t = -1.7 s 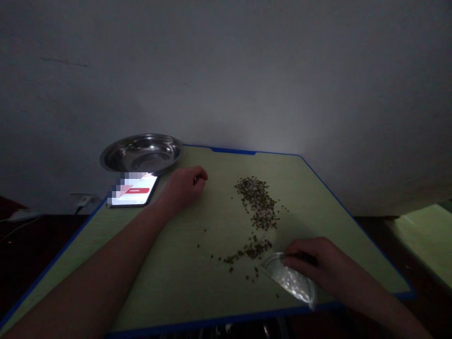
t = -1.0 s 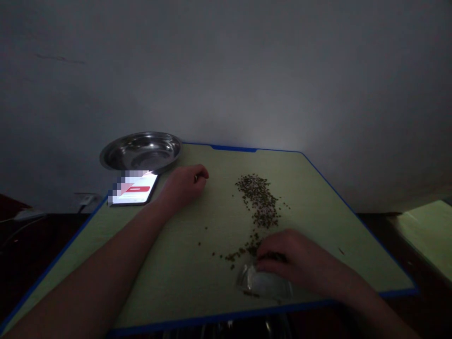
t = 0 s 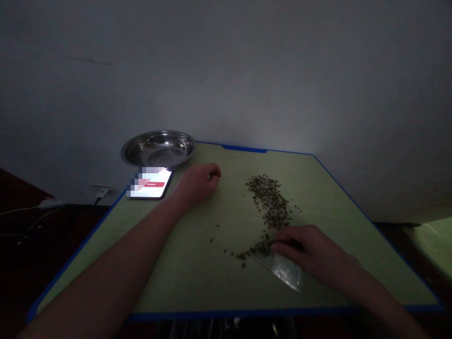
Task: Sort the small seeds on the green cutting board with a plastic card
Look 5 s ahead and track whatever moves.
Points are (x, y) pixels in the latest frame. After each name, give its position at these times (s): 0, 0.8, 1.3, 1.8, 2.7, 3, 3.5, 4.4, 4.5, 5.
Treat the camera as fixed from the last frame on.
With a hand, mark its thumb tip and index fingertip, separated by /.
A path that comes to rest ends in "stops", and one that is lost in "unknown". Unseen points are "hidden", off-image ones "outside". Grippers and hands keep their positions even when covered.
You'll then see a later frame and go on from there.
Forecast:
clear plastic protractor: (279, 266) (253, 254) (243, 255) (264, 264) (255, 268) (256, 252) (251, 230) (217, 208) (212, 213) (197, 251)
right hand: (273, 246)/(274, 256) (249, 238)/(256, 244) (240, 242)/(246, 247) (259, 250)/(262, 257) (251, 254)/(255, 261) (253, 237)/(259, 246) (251, 221)/(257, 230) (215, 199)/(216, 203) (210, 202)/(211, 206) (189, 240)/(193, 239)

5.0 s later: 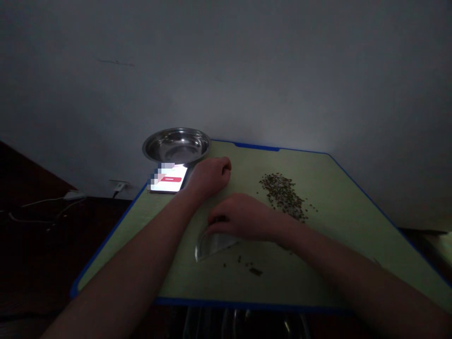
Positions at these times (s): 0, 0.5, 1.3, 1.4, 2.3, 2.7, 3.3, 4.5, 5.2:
clear plastic protractor: (215, 242) (227, 272) (246, 276) (249, 278) (285, 290) (232, 293) (278, 284) (282, 269) (284, 285)
right hand: (207, 232)/(210, 231) (220, 262)/(223, 256) (240, 264)/(244, 261) (243, 265)/(249, 263) (278, 274)/(283, 280) (253, 283)/(254, 295) (289, 309)/(283, 312) (291, 265)/(280, 258) (292, 282)/(285, 278)

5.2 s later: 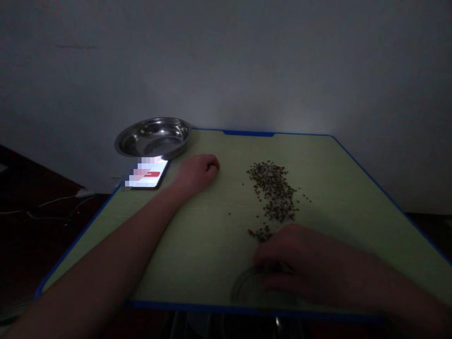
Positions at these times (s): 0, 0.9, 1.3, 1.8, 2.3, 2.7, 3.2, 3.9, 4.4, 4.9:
clear plastic protractor: (260, 290) (265, 300) (290, 201) (284, 243) (273, 208) (288, 181) (308, 168) (286, 181) (293, 177) (293, 177)
left hand: (213, 168)/(218, 171) (211, 168)/(217, 169) (217, 167)/(219, 164) (216, 167)/(218, 162) stops
right hand: (268, 287)/(263, 282) (272, 297)/(266, 288) (292, 191)/(294, 203) (284, 239)/(277, 233) (274, 202)/(269, 203) (290, 172)/(289, 173) (312, 165)/(308, 160) (286, 179)/(286, 176) (294, 173)/(293, 171) (296, 172)/(294, 169)

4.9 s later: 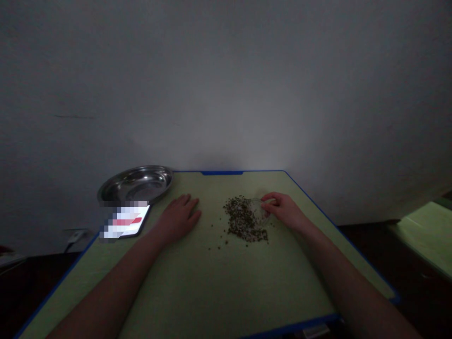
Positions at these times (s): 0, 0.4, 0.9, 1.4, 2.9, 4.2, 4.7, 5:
clear plastic protractor: (261, 209) (283, 210) (271, 245) (279, 223) (272, 260) (270, 259) (260, 276) (264, 246)
right hand: (262, 205)/(261, 202) (284, 205)/(283, 203) (273, 236)/(267, 230) (281, 214)/(280, 215) (275, 250)/(275, 253) (274, 251)/(275, 256) (262, 262)/(263, 268) (267, 238)/(266, 241)

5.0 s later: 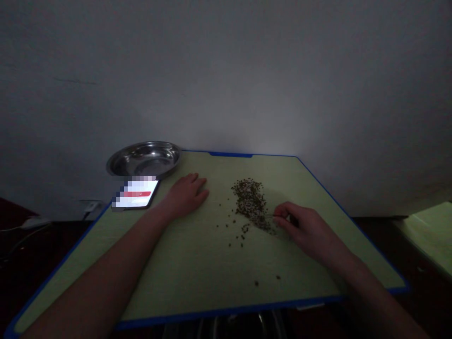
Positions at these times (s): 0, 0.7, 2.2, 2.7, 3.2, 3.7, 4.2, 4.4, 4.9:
clear plastic protractor: (272, 226) (259, 229) (272, 248) (267, 246) (264, 249) (268, 244) (266, 236) (275, 233) (275, 238)
right hand: (275, 219)/(274, 221) (261, 222)/(260, 223) (275, 235)/(276, 241) (270, 236)/(271, 240) (269, 238)/(268, 242) (271, 237)/(270, 240) (272, 227)/(270, 231) (277, 224)/(276, 229) (278, 229)/(277, 233)

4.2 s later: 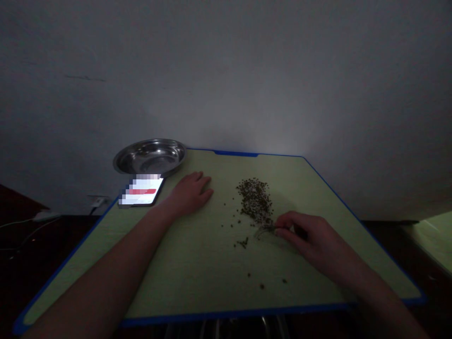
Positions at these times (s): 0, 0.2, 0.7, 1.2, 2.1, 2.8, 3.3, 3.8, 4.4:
clear plastic protractor: (273, 238) (282, 235) (282, 240) (269, 235) (262, 241) (255, 243) (255, 235) (251, 236) (241, 236)
right hand: (279, 229)/(277, 233) (284, 226)/(283, 231) (285, 231)/(284, 235) (274, 228)/(273, 231) (266, 233)/(264, 237) (259, 232)/(259, 236) (261, 227)/(258, 229) (255, 229)/(254, 231) (247, 226)/(248, 229)

